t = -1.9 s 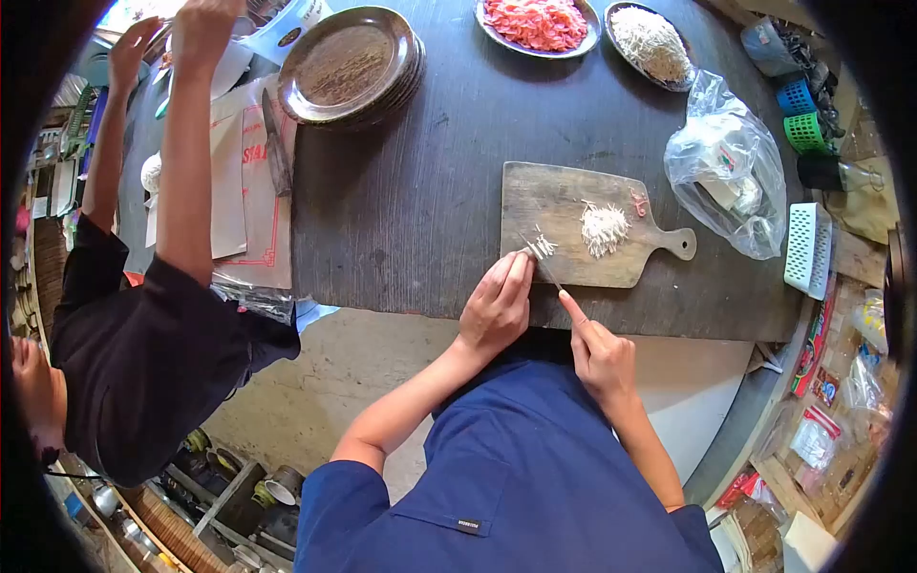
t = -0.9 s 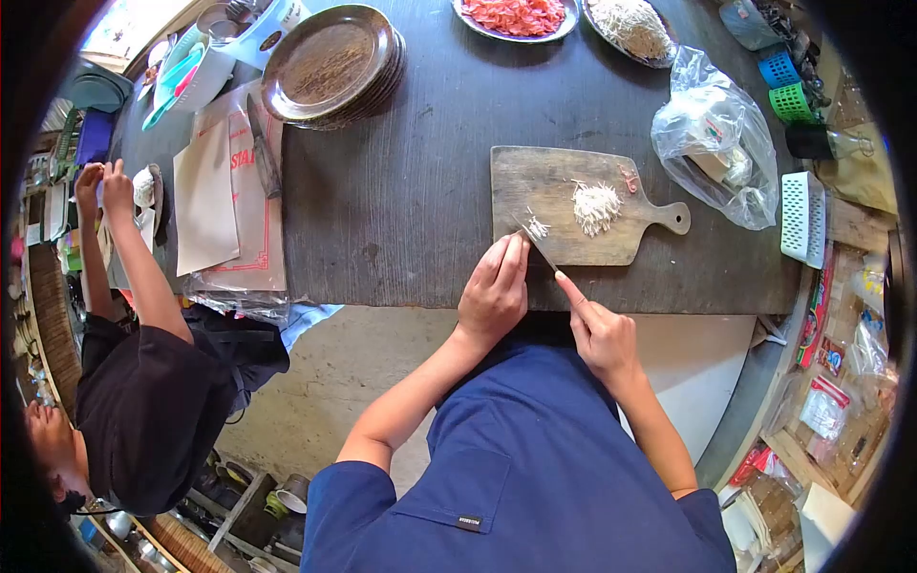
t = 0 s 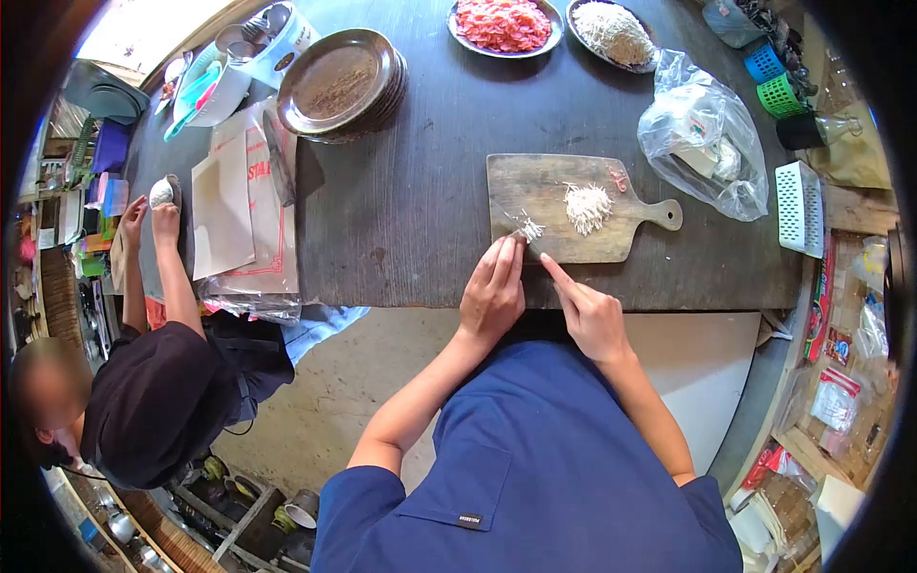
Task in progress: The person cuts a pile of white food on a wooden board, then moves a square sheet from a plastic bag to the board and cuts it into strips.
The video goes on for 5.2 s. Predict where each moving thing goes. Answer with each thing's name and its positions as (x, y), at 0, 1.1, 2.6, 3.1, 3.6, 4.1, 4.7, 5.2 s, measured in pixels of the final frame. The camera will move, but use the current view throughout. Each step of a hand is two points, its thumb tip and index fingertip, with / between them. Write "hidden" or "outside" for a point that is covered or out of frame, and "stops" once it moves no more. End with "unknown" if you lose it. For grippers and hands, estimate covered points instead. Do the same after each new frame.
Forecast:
right hand: (555, 289)/(543, 254) (566, 302)/(556, 267) (557, 297)/(543, 263) (563, 301)/(548, 268) (556, 299)/(545, 266) stops

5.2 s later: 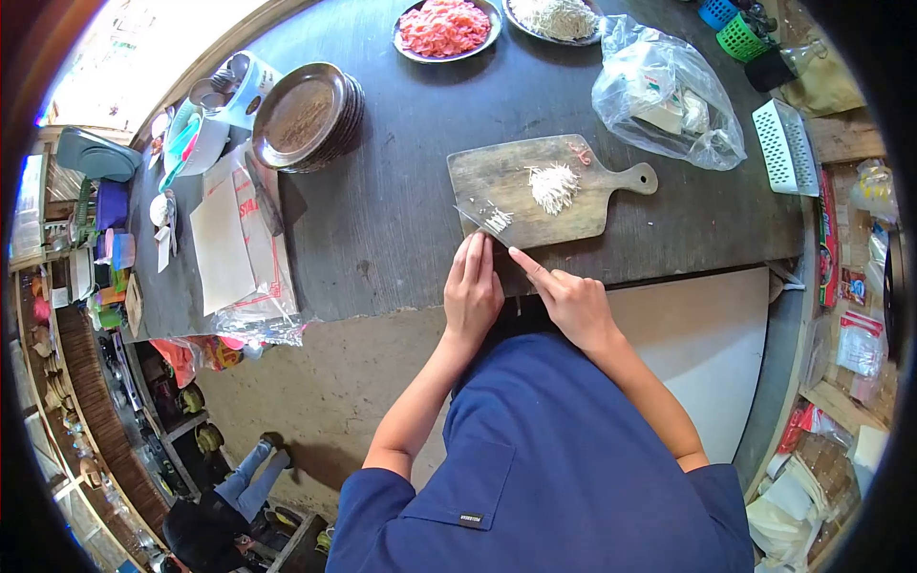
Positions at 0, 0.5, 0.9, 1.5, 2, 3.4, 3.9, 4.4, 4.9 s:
right hand: (534, 280)/(514, 247) (529, 281)/(511, 248) (517, 270)/(499, 237) (517, 270)/(500, 236) (522, 275)/(503, 242) (519, 277)/(502, 242) (526, 281)/(504, 247) (522, 279)/(500, 245) (531, 286)/(509, 254)

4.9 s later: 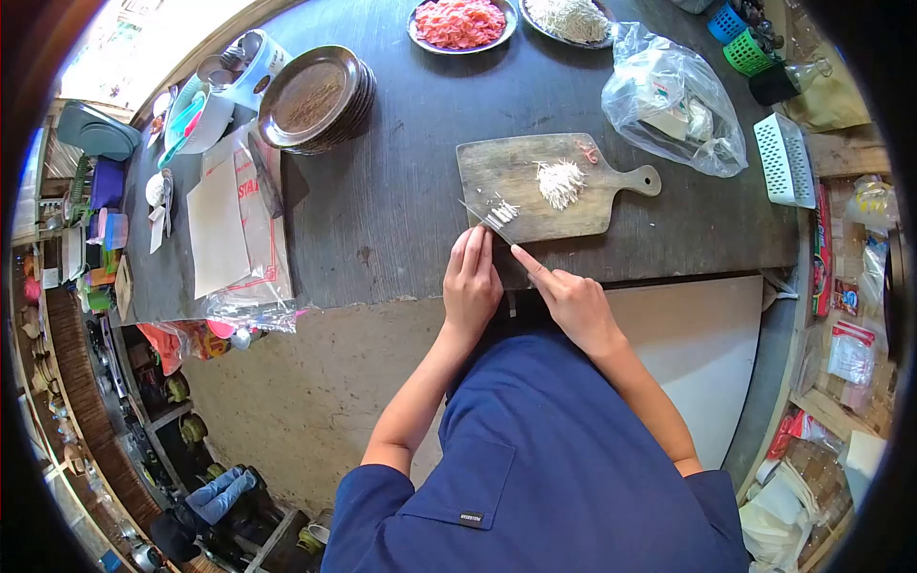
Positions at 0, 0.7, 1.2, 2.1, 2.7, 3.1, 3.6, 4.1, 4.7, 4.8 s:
green-handled knife: (504, 239) (543, 210) (558, 207) (558, 245) (554, 252) (553, 253) (553, 256) (548, 247) stops
small white piece of food: hidden (486, 234) (485, 238) (520, 220) (510, 217) hidden hidden hidden hidden hidden
small bunch of white food strips: (503, 212) (541, 189) hidden hidden hidden hidden hidden hidden hidden hidden
left hand: (482, 261)/(485, 229) (484, 261)/(487, 236) (478, 259)/(481, 241) (515, 238)/(518, 221) stops
right hand: (535, 280)/(516, 246) (556, 251)/(552, 216) (562, 249)/(558, 214) (574, 268)/(577, 269) (573, 275)/(578, 273) (570, 275)/(575, 274) (571, 276)/(576, 278) (567, 265)/(573, 266) stops

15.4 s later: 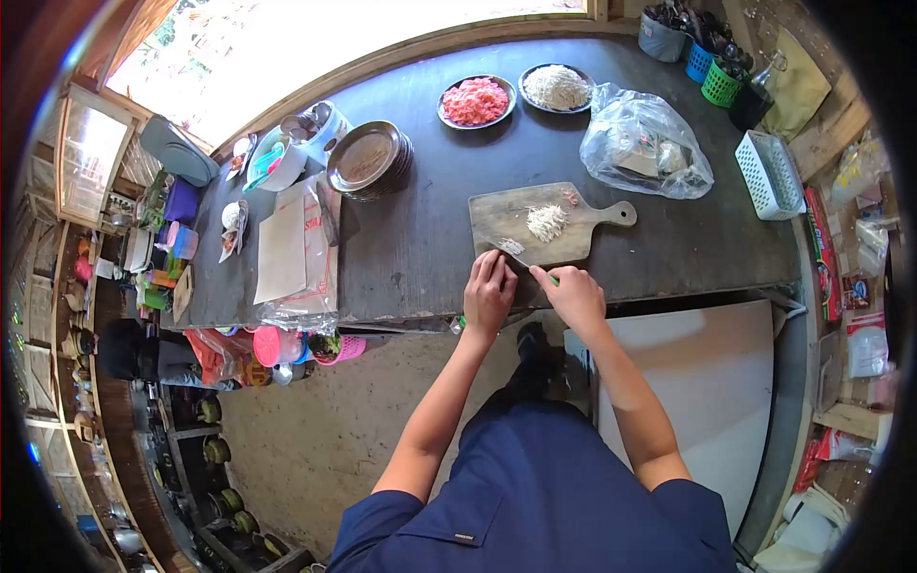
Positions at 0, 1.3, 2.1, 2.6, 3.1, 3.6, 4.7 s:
right hand: (532, 269)/(548, 283) (536, 271)/(553, 289) (535, 271)/(549, 290) (538, 278)/(555, 297) (540, 279)/(557, 299) stops

